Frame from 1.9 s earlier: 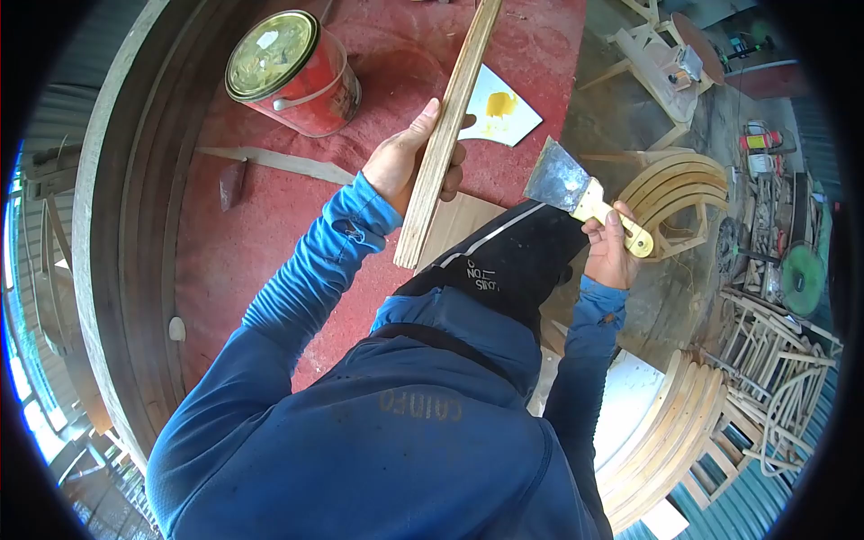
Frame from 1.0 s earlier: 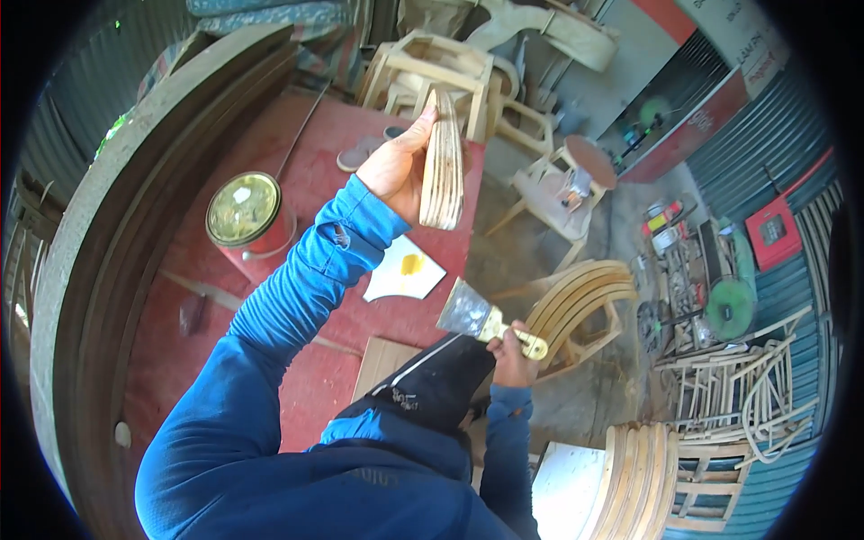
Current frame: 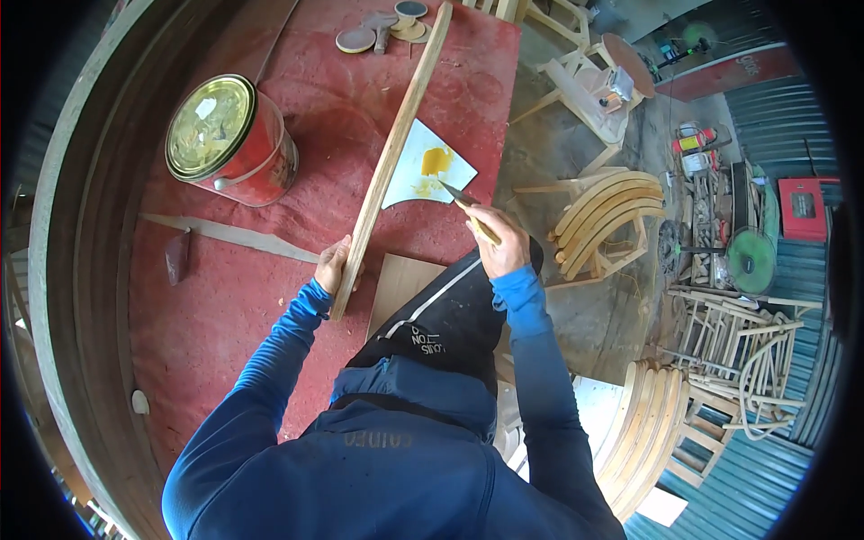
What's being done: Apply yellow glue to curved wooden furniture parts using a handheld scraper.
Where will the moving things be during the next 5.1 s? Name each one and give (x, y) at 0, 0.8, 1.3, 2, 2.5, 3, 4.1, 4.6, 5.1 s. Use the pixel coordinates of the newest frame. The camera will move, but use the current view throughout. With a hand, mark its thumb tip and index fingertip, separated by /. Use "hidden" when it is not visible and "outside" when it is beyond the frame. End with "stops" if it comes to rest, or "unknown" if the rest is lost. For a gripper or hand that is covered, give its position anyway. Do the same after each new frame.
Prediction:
curved laminated wooden strip: (394, 148) (391, 161) (391, 156) (394, 154) (392, 157) (393, 153) (398, 147) (386, 154) (378, 170)
yellow-handled metal scraper: (466, 207) (448, 194) (475, 189) (450, 175) (432, 185) (441, 183) (453, 202) (467, 168) (447, 141)
left hand: (343, 236)/(360, 251) (345, 238)/(369, 250) (355, 246)/(371, 250) (360, 247)/(372, 254) (361, 247)/(372, 255) (361, 247)/(372, 253) (363, 247)/(373, 254) (334, 279)/(346, 291) (325, 308)/(330, 325)
right hand: (473, 223)/(473, 210) (455, 211)/(446, 196) (492, 193)/(493, 181) (457, 187)/(457, 171) (445, 224)/(431, 201) (457, 220)/(443, 195) (461, 231)/(453, 212) (478, 188)/(483, 175) (455, 161)/(456, 146)

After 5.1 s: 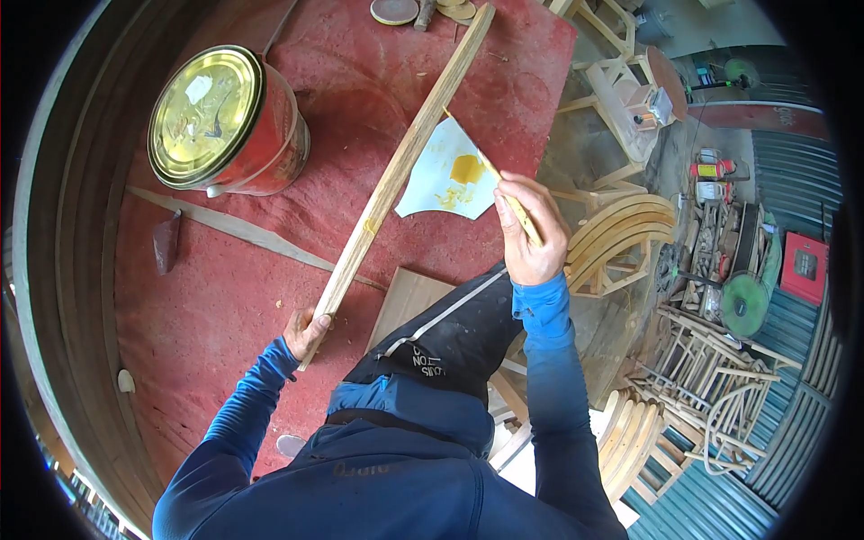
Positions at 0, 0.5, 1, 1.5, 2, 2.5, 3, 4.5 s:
yellow-handled metal scraper: (497, 175) (458, 179) (468, 168) (476, 178) (462, 172) (449, 194) (454, 219) (421, 241)
right hand: (502, 201)/(507, 185) (461, 228)/(446, 206) (480, 218)/(462, 188) (489, 221)/(477, 191) (472, 219)/(458, 194) (451, 244)/(438, 219) (471, 256)/(458, 231) (433, 289)/(415, 265)

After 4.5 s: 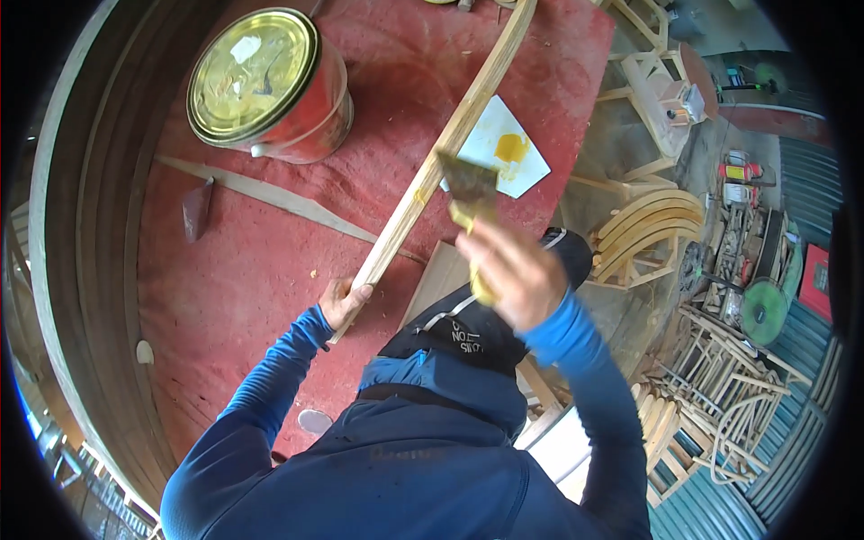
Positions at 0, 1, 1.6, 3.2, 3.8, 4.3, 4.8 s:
curved laminated wooden strip: (440, 159) (434, 163) (431, 170) (440, 181) (442, 177) (458, 178) (419, 171)
yellow-handled metal scraper: (473, 213) (462, 289) (474, 279) (499, 250) (507, 221) (488, 248) (467, 243)
left hand: (369, 287)/(364, 302) (367, 284)/(365, 298) (370, 285)/(366, 299) (382, 290)/(373, 300) (381, 291)/(373, 300) (393, 295)/(375, 294) (364, 277)/(366, 296)
right hand: (481, 263)/(466, 237) (470, 328)/(457, 305) (492, 308)/(489, 290) (535, 242)/(529, 229) (547, 209)/(540, 198) (516, 222)/(510, 217) (504, 228)/(496, 217)

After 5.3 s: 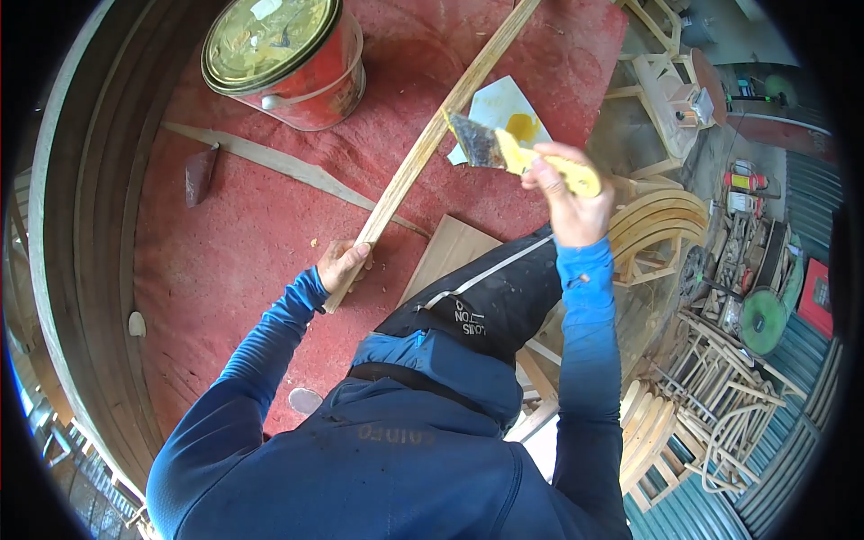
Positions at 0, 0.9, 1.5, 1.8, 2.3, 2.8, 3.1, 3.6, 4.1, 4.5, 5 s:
curved laminated wooden strip: (428, 140) (426, 138) (427, 136) (428, 135) (428, 138) (430, 138) (432, 142) (439, 145) (442, 150) (449, 150) (457, 152)
yellow-handled metal scraper: (510, 153) (464, 204) (468, 201) (457, 197) (476, 210) (472, 211) (497, 203) (522, 152) (472, 215) (520, 161) (498, 201)
right hand: (538, 165)/(537, 150) (483, 258)/(469, 234) (487, 254)/(473, 231) (479, 249)/(463, 226) (492, 258)/(482, 237) (490, 265)/(477, 242) (530, 223)/(529, 204) (548, 167)/(551, 148) (492, 226)/(494, 203) (558, 139)/(551, 133) (539, 170)/(530, 166)

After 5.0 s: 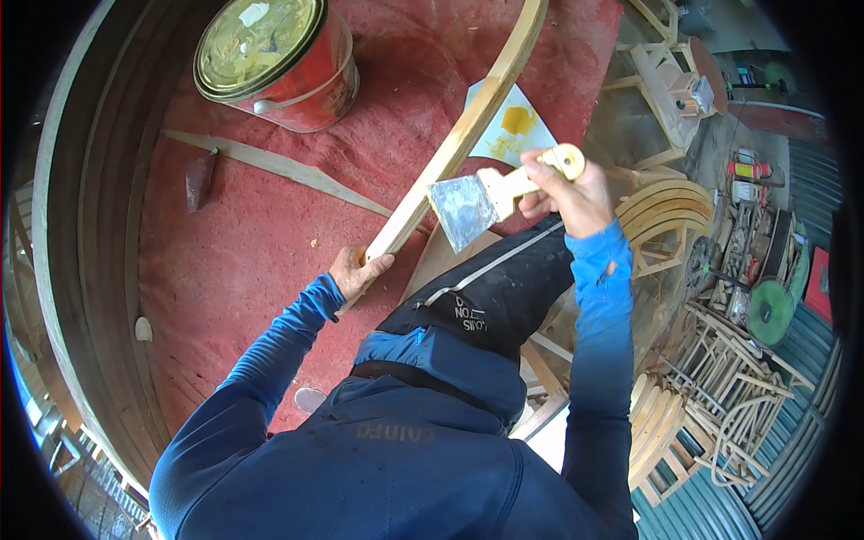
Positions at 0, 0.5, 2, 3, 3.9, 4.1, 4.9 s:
curved laminated wooden strip: (456, 146) (434, 145) (561, 116) (610, 449) (578, 442) stops
yellow-handled metal scraper: (497, 194) (526, 194) (603, 357) (508, 510) (552, 519) (564, 515) (559, 514)
left hand: (390, 258)/(378, 268) (376, 241)/(380, 263) (572, 141)/(566, 163) (544, 396)/(556, 393) (517, 374)/(523, 363) (514, 373)/(520, 362) (511, 371)/(516, 361)
right hand: (537, 161)/(528, 157) (577, 209)/(573, 187) (624, 397)/(633, 378) (498, 533)/(505, 525) (541, 517)/(546, 523) (547, 511)/(557, 518) (538, 513)/(555, 515)

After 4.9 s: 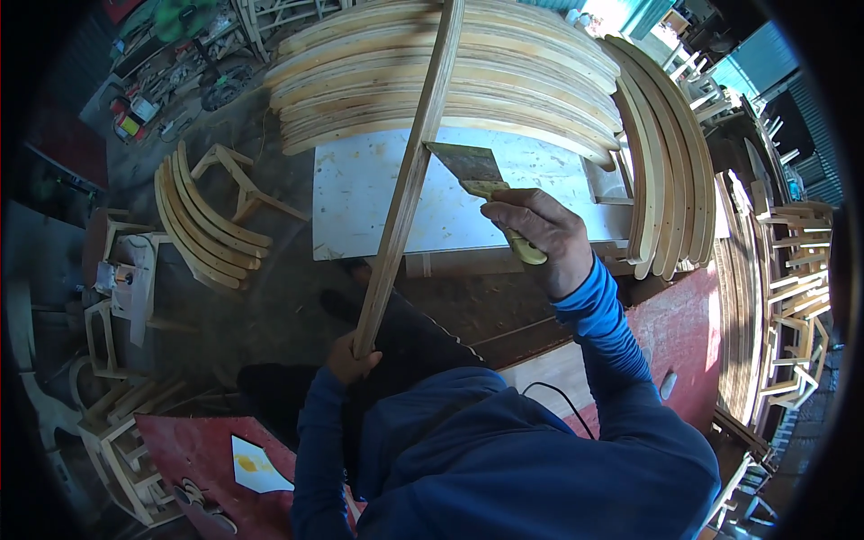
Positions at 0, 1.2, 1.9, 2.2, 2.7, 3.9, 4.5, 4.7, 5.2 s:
curved laminated wooden strip: (416, 159) (419, 158) (419, 155) (420, 157) (424, 164) (431, 175) (433, 175) (435, 173) (440, 166)
yellow-handled metal scraper: (489, 190) (490, 189) (504, 161) (495, 172) (496, 192) (491, 219) (506, 215) (513, 186) (504, 180)
right hand: (507, 233)/(490, 209) (509, 227)/(492, 210) (519, 197)/(510, 178) (513, 211)/(501, 190) (517, 226)/(511, 208) (512, 266)/(498, 246) (531, 236)/(525, 213) (551, 170)/(542, 164) (539, 161)/(530, 153)

